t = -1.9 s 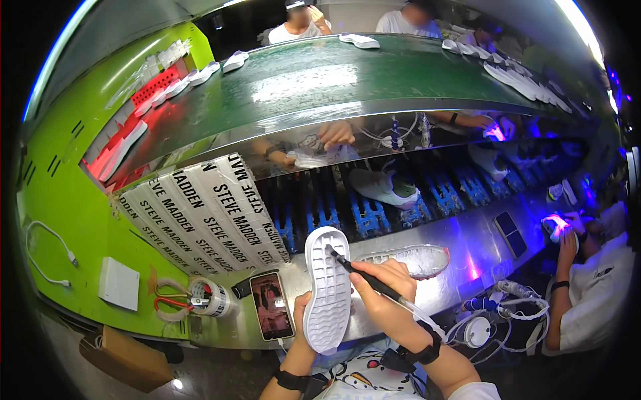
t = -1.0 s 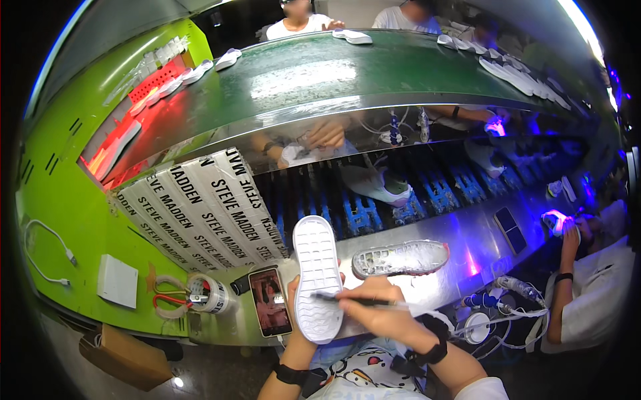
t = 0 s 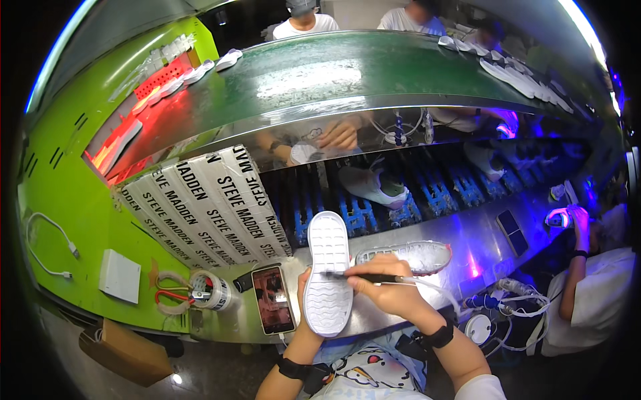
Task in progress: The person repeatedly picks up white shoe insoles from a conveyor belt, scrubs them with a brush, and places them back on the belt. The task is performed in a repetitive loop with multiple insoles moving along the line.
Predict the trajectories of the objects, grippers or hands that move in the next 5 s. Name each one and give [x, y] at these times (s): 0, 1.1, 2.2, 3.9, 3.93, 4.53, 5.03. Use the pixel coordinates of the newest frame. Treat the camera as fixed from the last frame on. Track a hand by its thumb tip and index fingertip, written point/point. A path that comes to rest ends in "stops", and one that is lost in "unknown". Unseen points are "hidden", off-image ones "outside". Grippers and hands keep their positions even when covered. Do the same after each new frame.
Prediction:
black brush with hose: [367, 278] [362, 309] [358, 324] [366, 324] [368, 314] [379, 297] [457, 281]
white shoe sole: [329, 274] [319, 270] [334, 270] [329, 273] [330, 274] [332, 276] [307, 77]
left hand: [309, 269]/[338, 254] [300, 268]/[331, 255] [316, 264]/[352, 256] [313, 268]/[346, 257] [314, 269]/[346, 257] [312, 275]/[341, 262] [294, 88]/[335, 75]
right hand: [350, 288]/[349, 278] [347, 307]/[347, 298] [342, 332]/[338, 321] [354, 327]/[352, 316] [358, 315]/[356, 304] [363, 298]/[366, 286] [470, 296]/[466, 280]

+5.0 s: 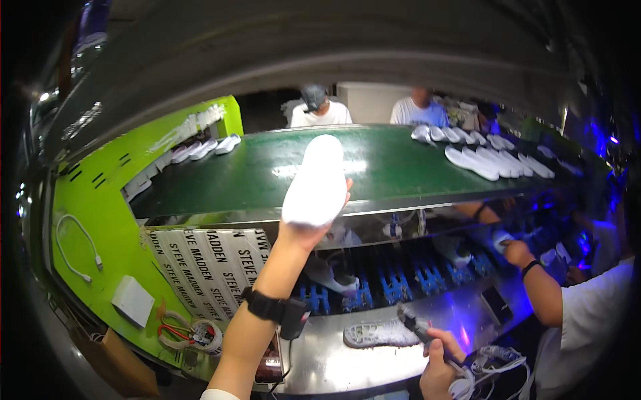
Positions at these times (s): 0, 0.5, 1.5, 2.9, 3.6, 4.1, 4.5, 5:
black brush with hose: [423, 335] [416, 352] [405, 353] [407, 356] stops
white shoe sole: [317, 183] [321, 170] stops
left hand: [308, 193]/[337, 186] [346, 197]/[308, 172] [288, 173]/[289, 153] [299, 149]/[295, 149] [294, 153]/[300, 147] [298, 154]/[302, 147] [303, 149]/[303, 147] [300, 158]/[309, 149]
right hand: [434, 345]/[432, 335] [415, 361]/[416, 351] [398, 355]/[402, 345] [402, 358]/[407, 344] stops

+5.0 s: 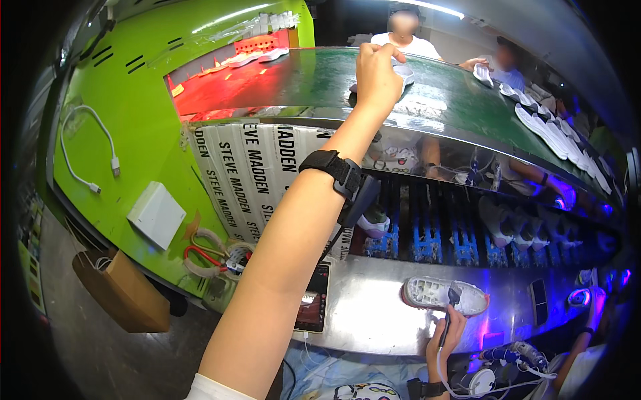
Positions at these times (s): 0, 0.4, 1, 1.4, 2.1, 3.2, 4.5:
black brush with hose: [448, 321] [449, 322] [451, 323] [451, 324] [450, 325] [461, 318] [418, 330]
white shoe sole: [541, 132] [541, 132] [541, 132] [541, 132] [541, 132] [530, 114] [392, 290]
left hand: [388, 67]/[400, 59] [394, 60]/[399, 59] [393, 72]/[400, 56] [389, 68]/[402, 58] [428, 91]/[429, 86] [520, 113]/[506, 101] [369, 288]/[397, 287]
right hand: [444, 321]/[451, 308] [445, 322]/[452, 308] [447, 323]/[454, 309] [447, 324]/[455, 310] [446, 325]/[453, 312] [454, 330]/[459, 317] [399, 341]/[402, 329]

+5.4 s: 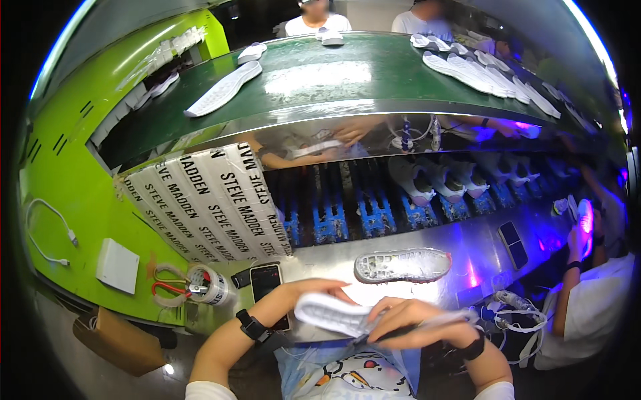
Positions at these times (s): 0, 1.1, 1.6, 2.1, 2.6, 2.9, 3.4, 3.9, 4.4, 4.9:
black brush with hose: [399, 331] [386, 321] [400, 335] [422, 309] [390, 329] [469, 316] [453, 302] [491, 300] [365, 339] [361, 353]
white shoe sole: [339, 315] [340, 276] [374, 302] [363, 305] [361, 281] [409, 104] [401, 65] stops
white shoe sole: [457, 73] [457, 73] [457, 73] [457, 73] [457, 73] [457, 73] [429, 67] [432, 113] [356, 293] [339, 280]
left hand: [347, 285]/[361, 300] [319, 268]/[356, 263] [352, 303]/[376, 288] [371, 290]/[369, 302] [343, 271]/[378, 271] [382, 84]/[411, 91] [451, 76]/[444, 79] [427, 139]/[415, 113] [327, 293]/[352, 289] [316, 279]/[347, 277]
right hand: [384, 341]/[371, 335] [353, 334]/[347, 338] [371, 342]/[367, 339] [401, 313]/[396, 318] [386, 328]/[385, 320] [487, 325]/[464, 318] [468, 314]/[471, 302] [484, 304]/[484, 290] [363, 331]/[359, 320] [351, 353]/[336, 342]

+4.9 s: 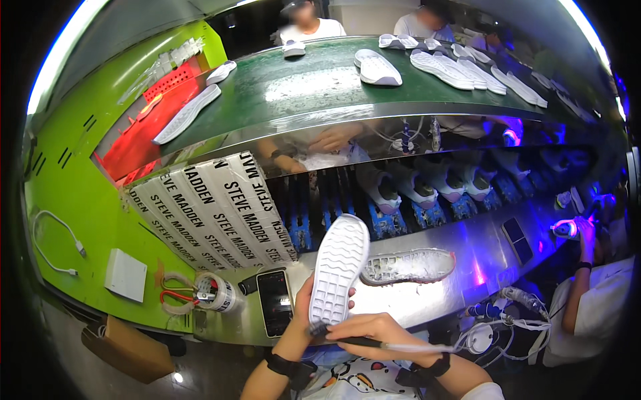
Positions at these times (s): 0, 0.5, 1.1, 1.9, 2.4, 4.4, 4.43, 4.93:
black brush with hose: [359, 341] [395, 339] [351, 326] [394, 330] [413, 319] [424, 318] [414, 319] [425, 310]
white shoe sole: [337, 274] [350, 319] [341, 275] [372, 279] [373, 299] [372, 306] [372, 305] [362, 316]
left hand: [315, 275]/[344, 271] [366, 291]/[374, 306] [325, 273]/[353, 260] [351, 275]/[376, 276] [378, 285]/[386, 289] [373, 290]/[380, 298] [372, 289]/[380, 298] [361, 306]/[363, 304]
right hand: [349, 342]/[334, 331] [389, 343]/[374, 338] [343, 325]/[338, 311] [368, 334]/[362, 331] [388, 322]/[383, 324] [397, 324]/[392, 328] [397, 323]/[392, 328] [418, 306]/[410, 312]

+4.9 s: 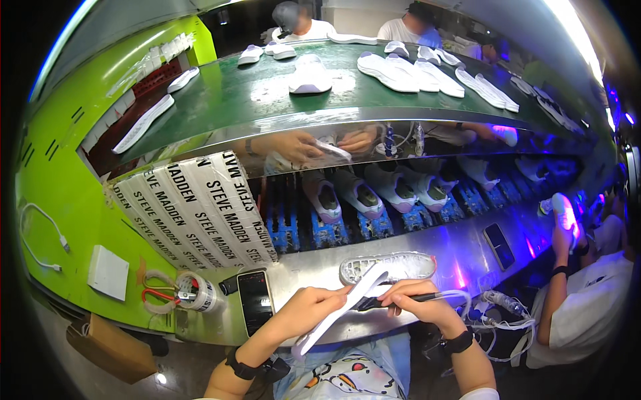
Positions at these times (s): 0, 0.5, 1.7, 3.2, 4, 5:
black brush with hose: [403, 300] [366, 338] [436, 283] [375, 346] [358, 340] [397, 343]
white shoe sole: [340, 309] [333, 278] [245, 80] stops
white shoe sole: [388, 74] [388, 74] [372, 67] [370, 315] [347, 282] [375, 276]
left hand: [339, 299]/[341, 298] [308, 276]/[343, 268] [372, 71]/[363, 73] [366, 296]/[374, 304] [327, 283]/[361, 272] [351, 266]/[387, 274]
right hand: [396, 296]/[388, 303] [360, 332]/[356, 323] [432, 301]/[434, 285] [368, 349]/[353, 345] [352, 335]/[349, 323] [377, 342]/[372, 339]

